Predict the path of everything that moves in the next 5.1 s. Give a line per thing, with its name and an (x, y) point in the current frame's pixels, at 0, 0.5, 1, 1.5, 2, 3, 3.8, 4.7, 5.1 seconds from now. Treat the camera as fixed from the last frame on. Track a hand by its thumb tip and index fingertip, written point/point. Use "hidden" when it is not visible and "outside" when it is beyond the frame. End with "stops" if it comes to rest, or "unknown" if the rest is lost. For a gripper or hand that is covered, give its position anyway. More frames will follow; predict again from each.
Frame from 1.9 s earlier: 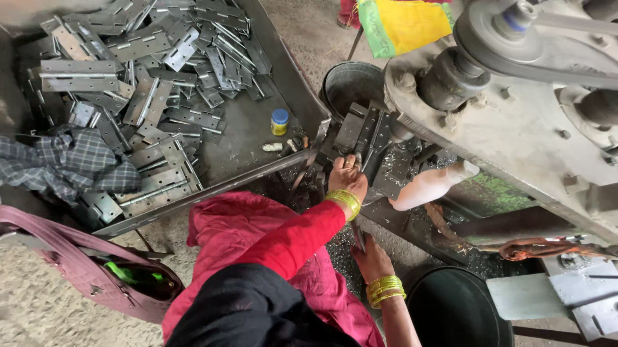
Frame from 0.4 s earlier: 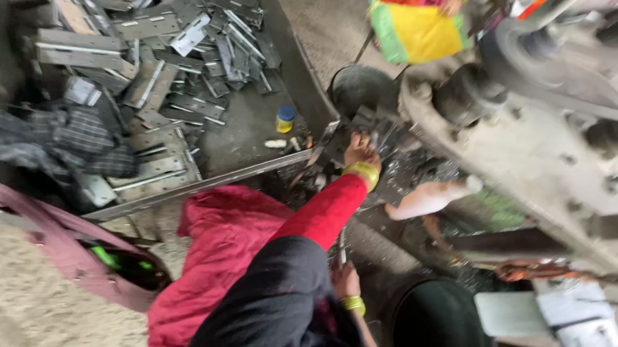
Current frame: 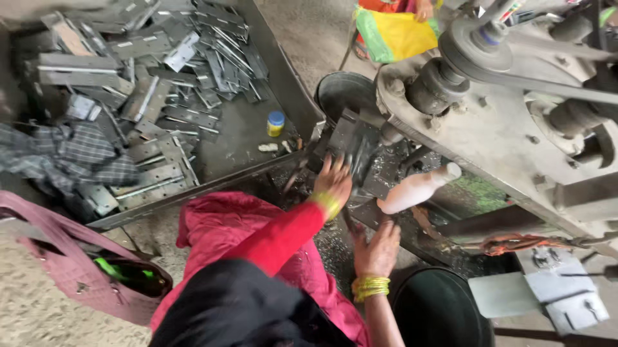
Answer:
steel butt hinge: (359, 154) (372, 151) (365, 145) (372, 151) (373, 145) (373, 136) (163, 145) (171, 151) (171, 151)
steel butt hinge: hidden hidden hidden hidden hidden hidden hidden (322, 195) (320, 214)
metal pipe lever handle: (353, 224) (368, 224) (340, 251) (344, 248) (346, 241) (345, 254) (367, 216) (386, 226) (386, 226)
left hand: (347, 182)/(350, 167) (372, 176)/(370, 175) (348, 188)/(349, 181) (357, 179)/(358, 176) (358, 167)/(359, 155) (364, 153)/(363, 143) (206, 164)/(207, 164) (317, 214)/(318, 198) (314, 213)/(311, 206)
right hand: (360, 234)/(385, 225) (366, 228)/(387, 217) (333, 260)/(347, 254) (340, 261)/(348, 262) (342, 258)/(349, 261) (345, 261)/(350, 261) (383, 213)/(394, 216) (313, 239)/(327, 214) (330, 232)/(327, 219)

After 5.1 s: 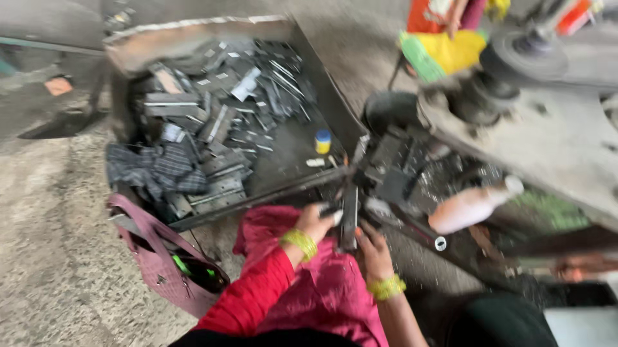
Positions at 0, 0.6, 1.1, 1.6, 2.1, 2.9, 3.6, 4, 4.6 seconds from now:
steel butt hinge: (349, 217) (352, 212) (390, 153) (406, 144) (405, 147) (399, 140) (381, 159) (390, 160) (383, 157)
metal pipe lever handle: (417, 228) (417, 228) (402, 215) (384, 256) (383, 259) (381, 263) (405, 237) (406, 245) (386, 256)
left hand: (342, 216)/(340, 209) (339, 209)/(337, 209) (379, 182)/(377, 177) (390, 196)/(387, 191) (397, 184)/(396, 174) (401, 171)/(399, 161) (395, 194)/(408, 186) (398, 204)/(396, 202) (389, 191)/(389, 189)
right hand: (359, 234)/(356, 221) (357, 230)/(354, 215) (403, 222)/(415, 203) (382, 265)/(389, 265) (381, 263)/(390, 268) (378, 274)/(382, 272) (410, 237)/(420, 238) (401, 247)/(411, 245) (380, 272)/(391, 268)

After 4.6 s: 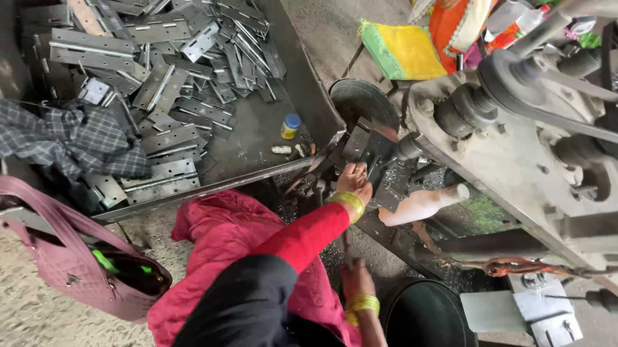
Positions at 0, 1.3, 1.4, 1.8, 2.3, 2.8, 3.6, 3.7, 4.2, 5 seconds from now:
steel butt hinge: (377, 159) (347, 153) (347, 157) (131, 126) (176, 129) stops
steel butt hinge: hidden hidden hidden hidden (331, 211) (380, 153) (388, 145) (391, 142) (388, 155) (380, 179)
metal pipe lever handle: (347, 249) (355, 254) (375, 252) (369, 226) (397, 215) (380, 226) (364, 241) (350, 249) (348, 254) (364, 249)
left hand: (362, 188)/(362, 184) (347, 140)/(343, 143) (328, 145)/(329, 148) (211, 121)/(212, 123) (340, 197)/(336, 186) (366, 182)/(366, 175) (373, 183)/(371, 168) (371, 180)/(370, 165) (369, 184)/(372, 166) (366, 201)/(369, 189)
right hand: (342, 265)/(351, 261) (355, 278)/(364, 276) (370, 263)/(382, 261) (377, 234)/(384, 228) (334, 218)/(337, 207) (382, 236)/(391, 229) (362, 259)/(369, 253) (351, 263)/(360, 256) (339, 266)/(341, 258) (366, 261)/(375, 258)

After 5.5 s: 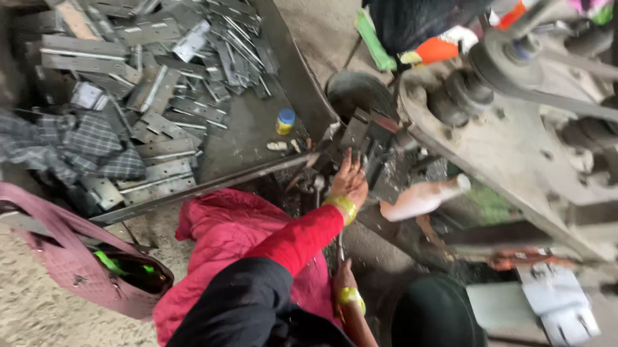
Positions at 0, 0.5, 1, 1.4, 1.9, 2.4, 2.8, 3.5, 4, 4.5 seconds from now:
steel butt hinge: (373, 152) (378, 145) (379, 135) (360, 177) (374, 164) (375, 148) (373, 149) (366, 141) (271, 145) hidden
metal pipe lever handle: (341, 246) (344, 250) (346, 247) (355, 235) (364, 237) (347, 237) (344, 247) (336, 257) (367, 230) (368, 229)
left hand: (357, 185)/(360, 170) (364, 175)/(367, 160) (372, 158)/(371, 141) (355, 201)/(367, 192) (357, 200)/(354, 195) (354, 180)/(353, 181) (359, 180)/(358, 173) (364, 157)/(362, 144) (275, 147)/(275, 142) (255, 92)/(248, 80)
right hand: (340, 269)/(349, 264) (341, 265)/(353, 254) (345, 263)/(362, 248) (368, 238)/(390, 230) (361, 244)/(376, 235) (350, 258)/(358, 253) (345, 262)/(351, 259) (333, 266)/(339, 258) (378, 243)/(385, 236) (387, 218)/(390, 217)

